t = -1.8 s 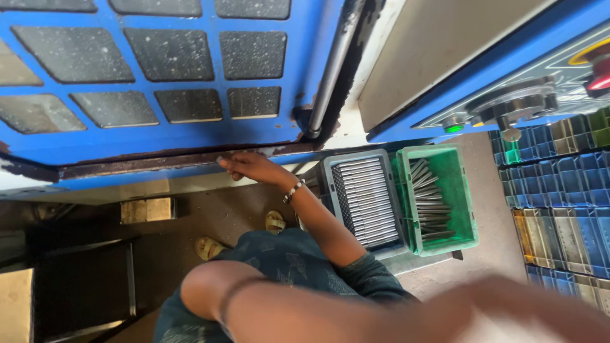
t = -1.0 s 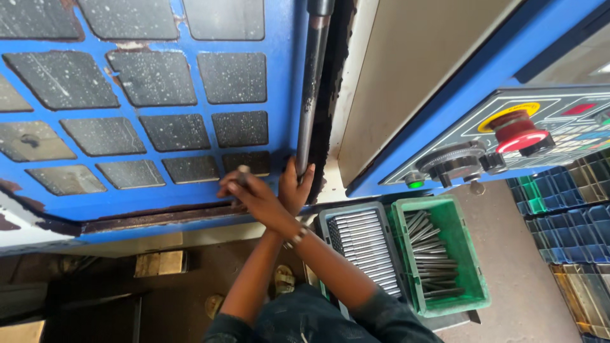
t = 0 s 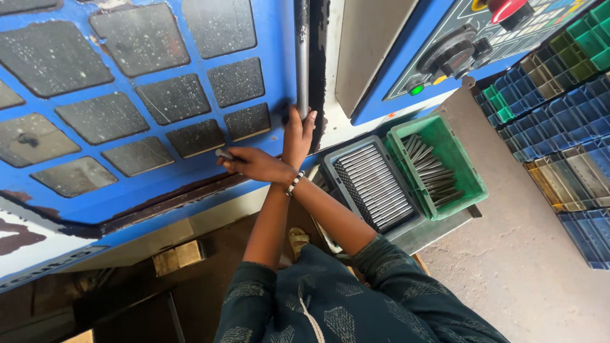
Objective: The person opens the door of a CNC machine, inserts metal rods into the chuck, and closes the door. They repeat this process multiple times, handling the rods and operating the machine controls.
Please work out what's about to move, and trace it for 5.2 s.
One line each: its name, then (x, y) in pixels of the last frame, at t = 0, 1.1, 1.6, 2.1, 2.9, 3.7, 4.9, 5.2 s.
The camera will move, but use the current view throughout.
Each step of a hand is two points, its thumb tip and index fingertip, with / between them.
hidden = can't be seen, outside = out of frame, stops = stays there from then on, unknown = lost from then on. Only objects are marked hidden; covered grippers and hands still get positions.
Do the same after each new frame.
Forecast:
blue sliding machine door with chipped paint and grey windows: (143, 95) (127, 69) (142, 72) (143, 63) (143, 63) (121, 62) (29, 78) (10, 81)
steel rod: (227, 155) (232, 157) (231, 163) (234, 168) (238, 169) (223, 171) (160, 191) (135, 195)
left hand: (317, 107)/(308, 104) (297, 113)/(291, 109) (294, 116)/(288, 112) (293, 116)/(288, 111) (294, 114)/(288, 110) (302, 110)/(295, 105) (228, 134)/(222, 132) (210, 141)/(204, 137)
right hand: (226, 165)/(217, 161) (228, 162)/(222, 155) (227, 167)/(219, 160) (234, 179)/(226, 174) (238, 177)/(234, 174) (218, 174)/(230, 175) (147, 194)/(156, 195) (125, 195)/(135, 204)

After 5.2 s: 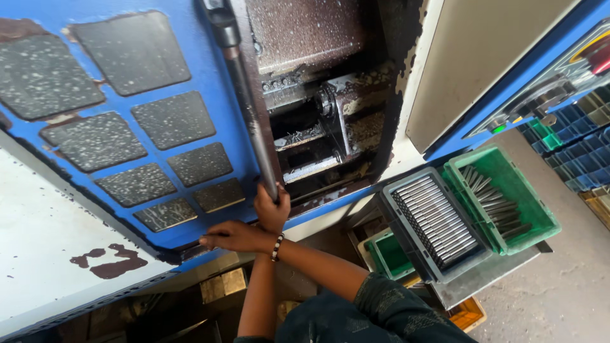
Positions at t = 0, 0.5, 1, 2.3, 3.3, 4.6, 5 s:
blue sliding machine door with chipped paint and grey windows: (114, 138) (95, 150) (95, 156) (112, 175) (125, 174) (130, 175) (132, 181)
steel rod: (210, 240) (198, 254) (240, 251) (228, 126) (207, 127) (212, 134) (212, 134)
steel rod: hidden hidden hidden (233, 141) (224, 144) (251, 156) (356, 179)
left hand: (281, 184)/(275, 181) (260, 193)/(254, 192) (256, 195)/(248, 195) (198, 208)/(194, 207) stops
right hand: (203, 241)/(208, 248) (197, 256)/(202, 268) (217, 230)/(222, 247) (252, 110)/(235, 115) (208, 110)/(215, 120) (235, 146)/(234, 134) (353, 166)/(348, 162)

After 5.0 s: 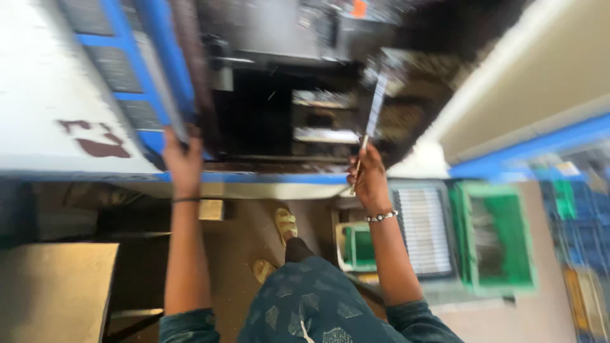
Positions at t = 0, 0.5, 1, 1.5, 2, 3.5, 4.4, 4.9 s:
blue sliding machine door with chipped paint and grey windows: (138, 71) (169, 107) (212, 83) (264, 99) (264, 99) hidden hidden hidden
steel rod: (359, 164) (493, 200) (498, 185) (369, 220) outside outside outside outside
left hand: (195, 126)/(188, 123) (214, 131)/(185, 104) (323, 142)/(302, 122) (351, 224)/(352, 209) outside outside outside outside
right hand: (363, 150)/(359, 144) (485, 201)/(521, 188) (491, 190)/(516, 170) (372, 229)/(370, 223) outside outside outside outside

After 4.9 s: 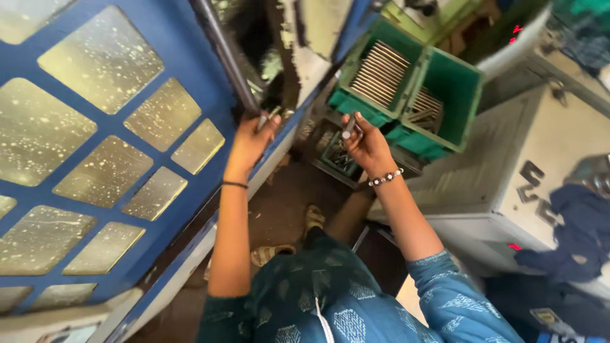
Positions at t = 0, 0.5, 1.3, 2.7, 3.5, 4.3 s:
dark blue sliding machine door with yellowish windows: (95, 152) outside (3, 289) outside outside outside
steel rod: (268, 118) (204, 214) (184, 263) (183, 254) (191, 257) (164, 245)
steel rod: (350, 127) (231, 133) (138, 130) (115, 153) (116, 150) (97, 143)
steel rod: hidden hidden (147, 139) (151, 144) (139, 155) (197, 126)
left hand: (278, 118)/(270, 135) (218, 202)/(217, 201) (186, 243)/(193, 247) (181, 235)/(190, 240) (195, 237)/(200, 243) (170, 230)/(178, 235)
right hand: (357, 110)/(352, 113) (210, 106)/(209, 106) (151, 101)/(137, 118) (128, 155)/(132, 130) (131, 180)/(126, 135) (199, 129)/(209, 143)

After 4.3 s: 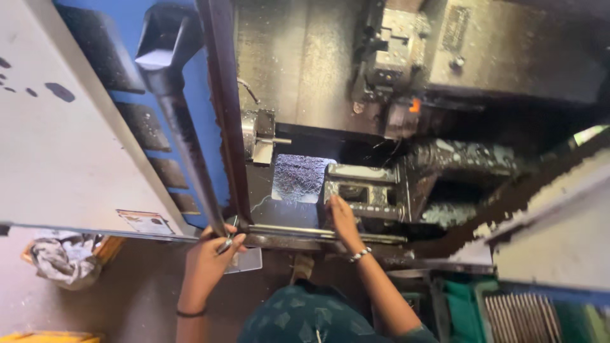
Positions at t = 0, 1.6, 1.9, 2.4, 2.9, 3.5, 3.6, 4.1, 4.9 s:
dark blue sliding machine door with yellowish windows: (167, 119) hidden (260, 205) (336, 197) (383, 198) (417, 243) (417, 243) hidden hidden
steel rod: (227, 243) hidden (263, 211) (355, 235) (411, 245) (360, 295) (348, 314) outside outside
steel rod: (335, 193) (500, 308) (495, 309) (512, 325) (459, 339) outside outside outside outside
left hand: (242, 240)/(240, 246) (273, 179)/(264, 191) (281, 202)/(269, 211) (370, 233)/(356, 226) (426, 245)/(413, 236) (380, 292)/(375, 293) (365, 320)/(360, 322) outside outside
right hand: (334, 197)/(327, 210) (486, 304)/(523, 281) (481, 306)/(519, 281) (496, 322)/(546, 293) (453, 342)/(453, 336) outside outside outside outside

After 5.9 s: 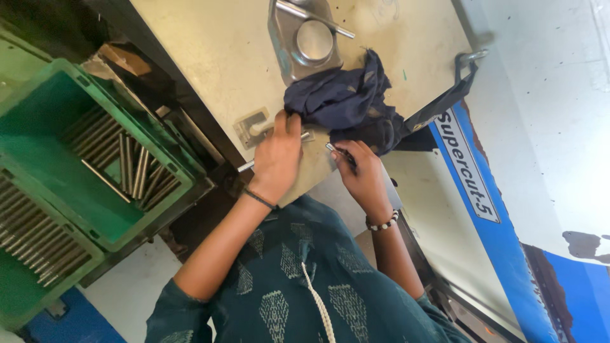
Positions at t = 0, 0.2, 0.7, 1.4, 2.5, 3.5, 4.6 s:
steel rod: (274, 152) (270, 141) (277, 121) (270, 129) (277, 105) (324, 159) (318, 163)
steel rod: (339, 153) (331, 139) (332, 128) (325, 151) (366, 136) (333, 168) (334, 179)
silver slotted gauge plate: (310, 139) (306, 134) (296, 120) (296, 129) (296, 111) stops
dark slotted gauge plate: (254, 127) (254, 127) hidden hidden hidden (261, 127) (240, 131)
left hand: (295, 143)/(294, 118) (294, 143)/(292, 117) (293, 132)/(284, 123) (298, 132)/(304, 129) (300, 107)/(297, 106) (273, 132)/(272, 111) (240, 130)/(236, 124)
right hand: (334, 155)/(337, 145) (326, 140)/(328, 131) (327, 128)/(327, 122) (320, 157)/(319, 150) (345, 129)/(341, 142) (331, 150)/(317, 139) (320, 165)/(309, 152)

